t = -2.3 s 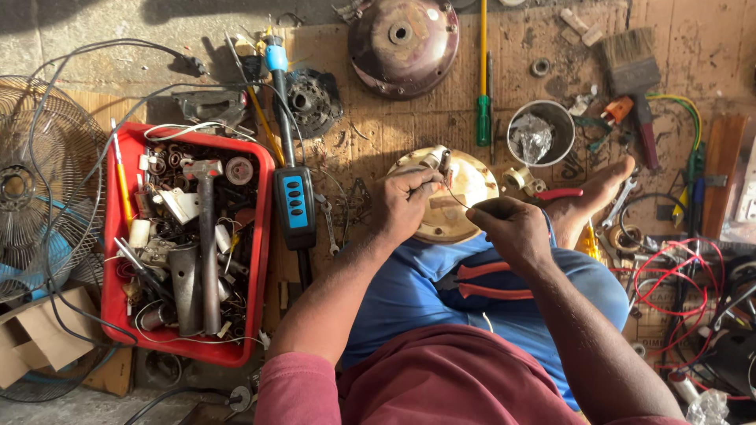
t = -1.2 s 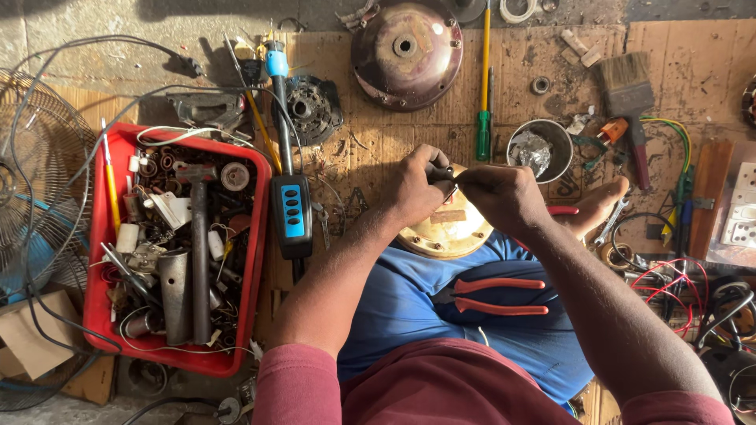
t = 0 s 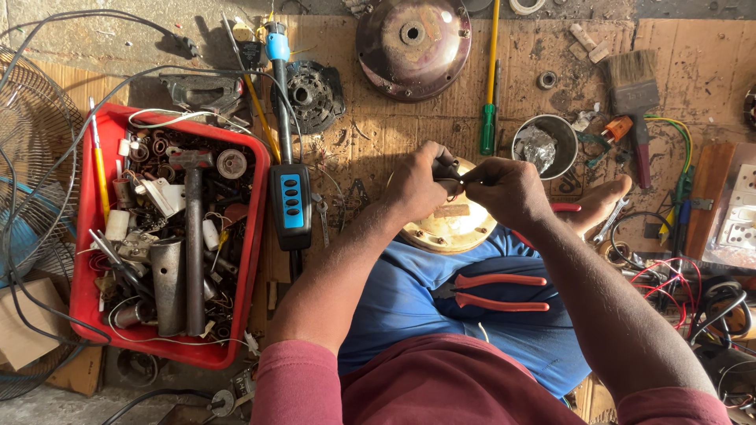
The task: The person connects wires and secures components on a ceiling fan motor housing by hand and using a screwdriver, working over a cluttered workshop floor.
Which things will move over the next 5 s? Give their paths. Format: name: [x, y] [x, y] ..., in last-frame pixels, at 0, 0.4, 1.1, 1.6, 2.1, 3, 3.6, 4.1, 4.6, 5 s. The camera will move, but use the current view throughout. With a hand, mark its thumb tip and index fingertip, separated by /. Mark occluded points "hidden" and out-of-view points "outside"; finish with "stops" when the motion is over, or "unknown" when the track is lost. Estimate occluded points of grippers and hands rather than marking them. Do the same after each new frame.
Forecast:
thin motor lead wires: [458, 184] [460, 184] [459, 187] [460, 197] [458, 207] [465, 205] [457, 204] [460, 207] [459, 196] [456, 193]
left hand: [455, 188]/[447, 165] [452, 187]/[453, 167] [451, 191]/[449, 176] [452, 198]/[450, 179] [453, 204]/[453, 195] [458, 202]/[460, 201] [452, 204]/[454, 192] [453, 215]/[463, 203] [454, 202]/[460, 190] [461, 191]/[465, 187]
right hand: [469, 189]/[467, 182] [467, 186]/[468, 184] [472, 195]/[466, 183] [466, 205]/[469, 195] [472, 206]/[470, 213] [474, 202]/[472, 212] [469, 211]/[469, 203] [470, 208]/[472, 208] [474, 188]/[470, 197] [448, 207]/[457, 200]

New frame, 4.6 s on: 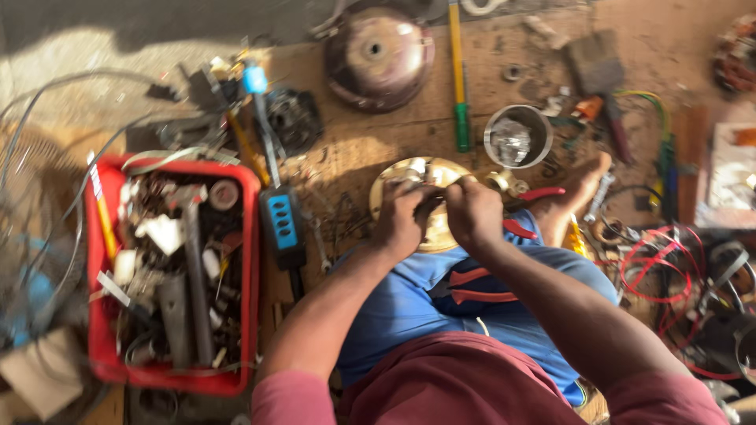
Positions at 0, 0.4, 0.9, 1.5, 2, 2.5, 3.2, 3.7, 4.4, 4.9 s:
cream ceiling fan motor housing: [423, 203] [434, 200] [430, 197] [431, 203] [426, 204] [433, 204] [433, 203] [439, 201] [435, 201] [429, 198]
thin motor lead wires: [439, 196] [437, 193] [436, 182] [434, 185] [432, 185] [427, 185] [427, 182] [428, 177] [422, 185] [419, 183]
short yellow-handled screwdriver: [575, 237] [575, 237] [575, 237] [575, 237] [575, 237] [575, 237] [575, 237] [575, 237] [575, 237] [604, 224]
left hand: [433, 202]/[437, 191] [437, 192]/[440, 187] [435, 186]/[435, 174] [426, 191]/[433, 180] [432, 192]/[431, 182] [427, 191]/[426, 180] [425, 185]/[425, 177] [421, 184]/[420, 173] [427, 188]/[423, 182] [420, 188]/[412, 186]
right hand: [453, 187]/[452, 196] [434, 208]/[443, 200] [466, 168]/[457, 183] [442, 180]/[447, 185] [458, 167]/[448, 185] [438, 181]/[443, 186] [438, 171]/[431, 195] [434, 173]/[438, 180] [596, 205]/[597, 206] [596, 235]/[598, 234]

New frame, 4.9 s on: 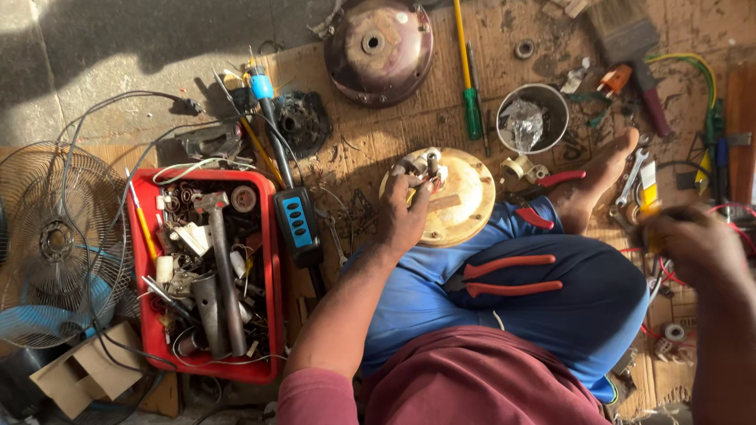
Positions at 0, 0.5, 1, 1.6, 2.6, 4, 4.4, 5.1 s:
short yellow-handled screwdriver: [650, 213] [491, 203] [477, 200] [466, 203] [471, 197] stops
right hand: [644, 223]/[648, 221] [500, 209]/[497, 198] [483, 206]/[479, 199] [480, 200]/[469, 215] [480, 193]/[478, 203] [472, 197]/[472, 207] stops

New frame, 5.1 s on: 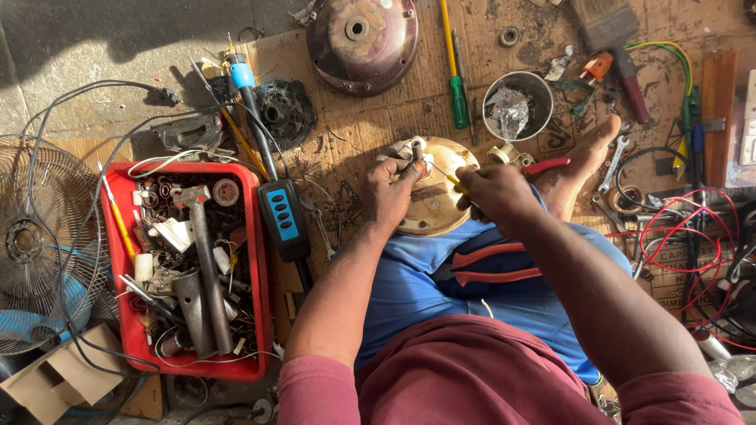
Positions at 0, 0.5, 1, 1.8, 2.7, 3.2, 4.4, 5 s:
short yellow-handled screwdriver: [456, 181] [457, 179] [458, 178] [481, 192] [644, 226] [636, 230] stops
red-handled wire stripper: [540, 171] [540, 171] [540, 171] [540, 171] [540, 171] [549, 164] [635, 302] [565, 231]
left hand: [421, 167]/[414, 171] [418, 166]/[411, 163] [416, 164]/[406, 163] [405, 193]/[393, 159] [416, 181]/[421, 178] [422, 176]/[428, 166] [400, 182]/[404, 173] [400, 175]/[402, 171]
right hand: [458, 176]/[460, 188] [458, 182]/[464, 173] [453, 186]/[459, 174] [477, 186]/[473, 184] [641, 241]/[656, 230] [508, 204]/[508, 196] [631, 310]/[647, 259] [533, 224]/[545, 218]

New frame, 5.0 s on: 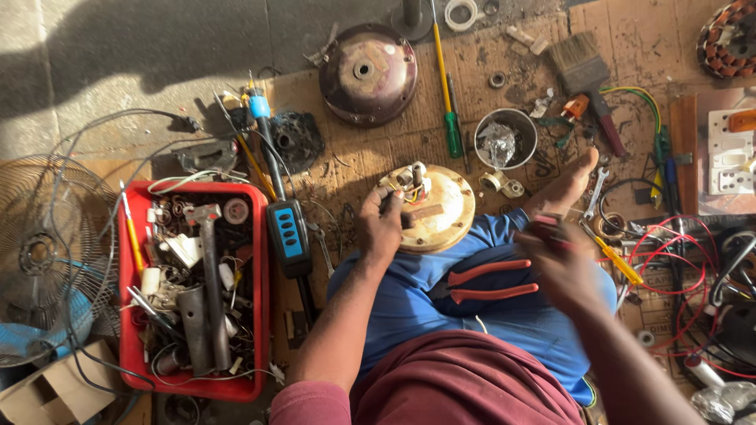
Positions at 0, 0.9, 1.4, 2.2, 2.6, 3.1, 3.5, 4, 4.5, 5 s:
thin motor lead wires: [404, 191] [412, 190] [408, 189] [421, 189] [425, 184] [430, 186] [428, 186] [433, 183] [429, 197] [407, 194]
red-handled wire stripper: [548, 233] [430, 188] [427, 194] [467, 194] [455, 203] [454, 204] [453, 202] [457, 199] [461, 201] [526, 183]
left hand: [399, 194]/[401, 191] [417, 196]/[407, 185] [410, 189]/[403, 184] [426, 190]/[426, 181] [430, 185]/[433, 178] [434, 189]/[435, 183] [435, 190]/[436, 185] [437, 189]/[438, 184] [443, 205]/[428, 189] [432, 203]/[410, 187]
right hand: [520, 240]/[530, 237] [424, 194]/[428, 187] [417, 199]/[424, 192] [464, 214]/[471, 186] [460, 223]/[463, 184] [466, 226]/[471, 179] [467, 225]/[476, 180] [468, 221]/[476, 186] [454, 216]/[459, 191] [490, 193]/[520, 161]

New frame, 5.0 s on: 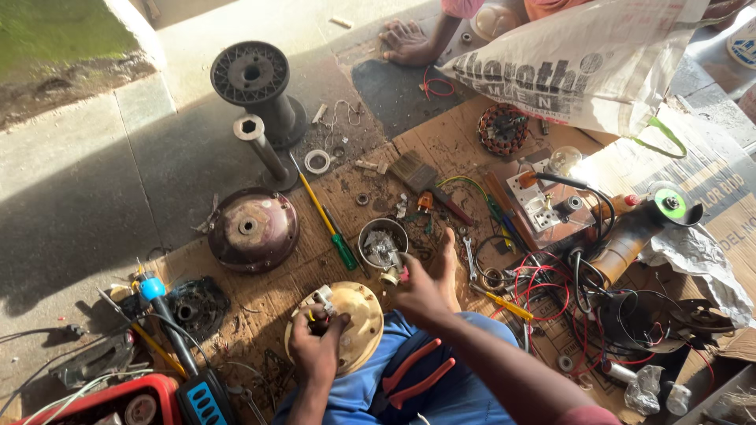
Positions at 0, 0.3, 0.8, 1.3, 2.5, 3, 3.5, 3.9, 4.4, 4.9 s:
thin motor lead wires: [321, 319] [315, 323] [303, 320] [324, 323] [354, 325] [356, 326] [356, 327] [356, 326] [360, 323] [357, 319]
red-handled wire stripper: [402, 272] [496, 330] [464, 378] stops
left hand: [346, 318]/[322, 311] [318, 336]/[301, 329] [301, 337]/[292, 328] [314, 341]/[308, 324] [352, 333]/[349, 328] [358, 336]/[355, 330] [356, 335]/[354, 328] [358, 334]/[355, 328] [364, 328]/[363, 319] [362, 327]/[363, 322]
right hand: [389, 289]/[401, 255] [518, 343]/[493, 339] [502, 364]/[487, 334] [351, 323]/[348, 299] [368, 332]/[365, 331] [368, 332]/[366, 333] [369, 332]/[366, 331] [366, 325]/[363, 329] [374, 321]/[373, 326] [373, 323]/[369, 314]

